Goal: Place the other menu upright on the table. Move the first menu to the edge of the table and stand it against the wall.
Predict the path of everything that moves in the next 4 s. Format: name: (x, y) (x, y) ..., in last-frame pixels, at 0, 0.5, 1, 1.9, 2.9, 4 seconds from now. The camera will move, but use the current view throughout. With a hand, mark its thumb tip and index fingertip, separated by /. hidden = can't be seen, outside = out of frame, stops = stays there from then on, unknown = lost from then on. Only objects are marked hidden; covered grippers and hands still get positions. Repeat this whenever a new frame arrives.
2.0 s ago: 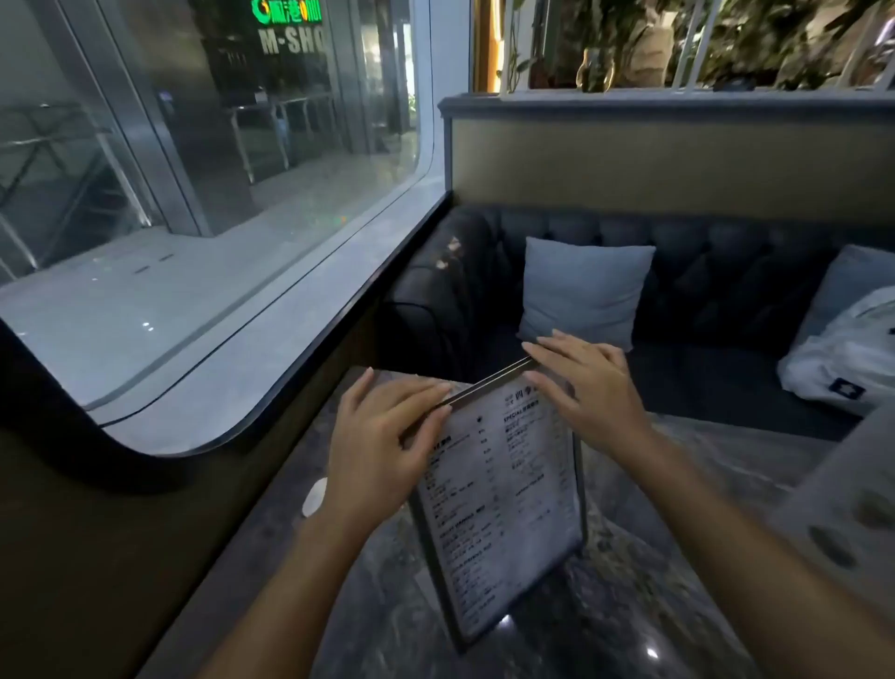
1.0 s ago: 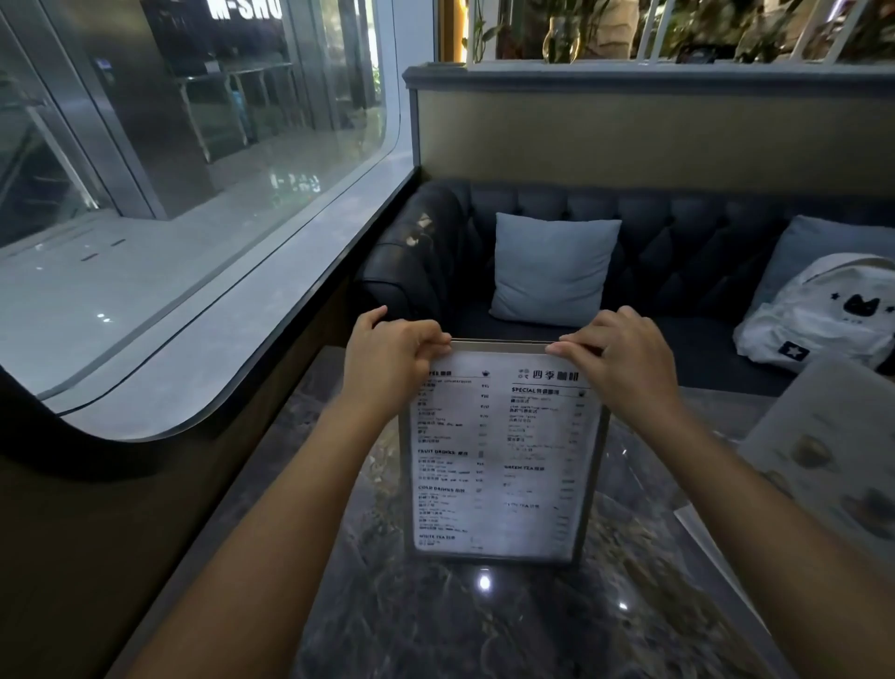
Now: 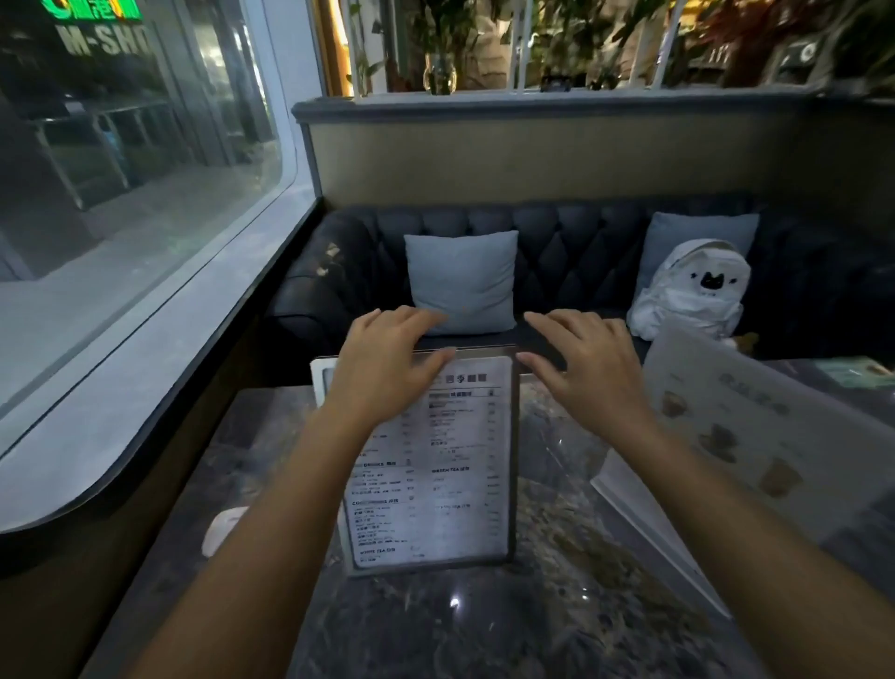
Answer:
white picture drink menu stand: (741, 455) (741, 455) (748, 476) (707, 453) (690, 448) (690, 448)
left hand: (454, 342)/(446, 307) (672, 337)/(692, 297) (700, 351)/(737, 334) (660, 368)/(709, 347) (591, 346)/(579, 298) (346, 460)/(323, 414)
right hand: (523, 355)/(532, 318) (761, 389)/(781, 352) (841, 417)/(835, 409) (796, 366)/(787, 350) (716, 337)/(731, 293) (498, 446)/(499, 427)

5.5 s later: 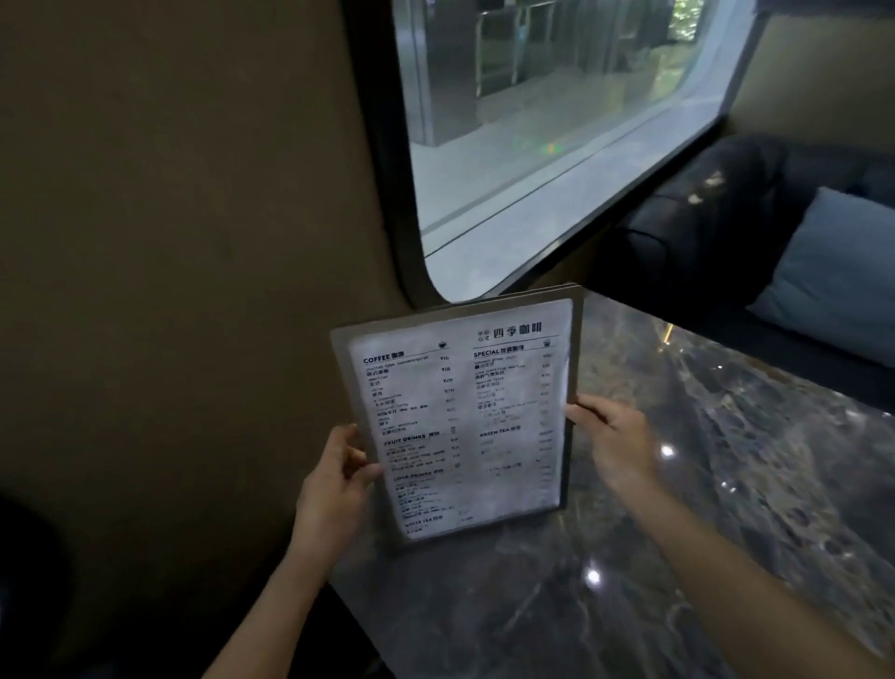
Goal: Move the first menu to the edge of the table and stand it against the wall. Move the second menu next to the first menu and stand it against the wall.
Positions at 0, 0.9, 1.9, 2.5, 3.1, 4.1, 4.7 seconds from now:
gray-framed text menu stand: (468, 417) (394, 481) (398, 473) (365, 437) (328, 408) (322, 419) (322, 419)
left hand: (380, 462)/(371, 428) (330, 578)/(314, 549) (366, 628)/(357, 620) (333, 582)/(323, 567) (305, 545)/(296, 533) (546, 524)/(522, 492) outside
right hand: (565, 404)/(556, 398) (491, 423)/(487, 408) (503, 472)/(501, 467) (469, 437)/(468, 438) (438, 414)/(437, 419) (633, 524)/(656, 471) outside

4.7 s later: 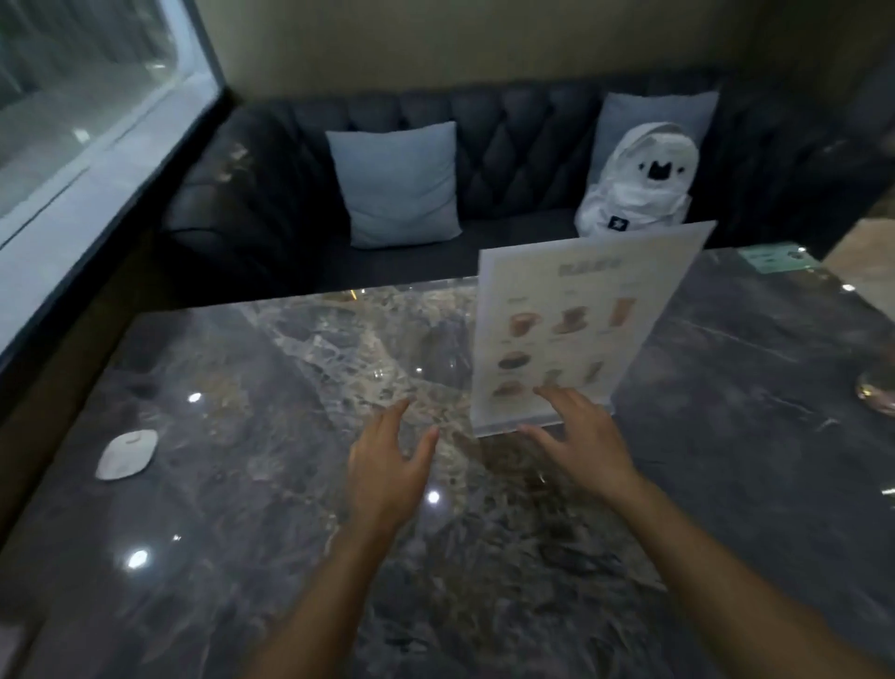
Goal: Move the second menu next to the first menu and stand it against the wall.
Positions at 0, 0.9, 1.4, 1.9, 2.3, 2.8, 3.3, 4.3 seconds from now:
white picture drink menu stand: (566, 333) (535, 344) (486, 325) (345, 325) (200, 355) (110, 407) (73, 418) (5, 443)
left hand: (432, 429)/(406, 402) (470, 355)/(477, 362) (399, 354)/(412, 359) (178, 388)/(191, 382) outside outside outside outside
right hand: (520, 424)/(533, 386) (639, 330)/(637, 328) (586, 312)/(586, 314) (390, 300)/(388, 303) (180, 319)/(177, 319) (56, 361)/(60, 349) (25, 365)/(21, 354) outside

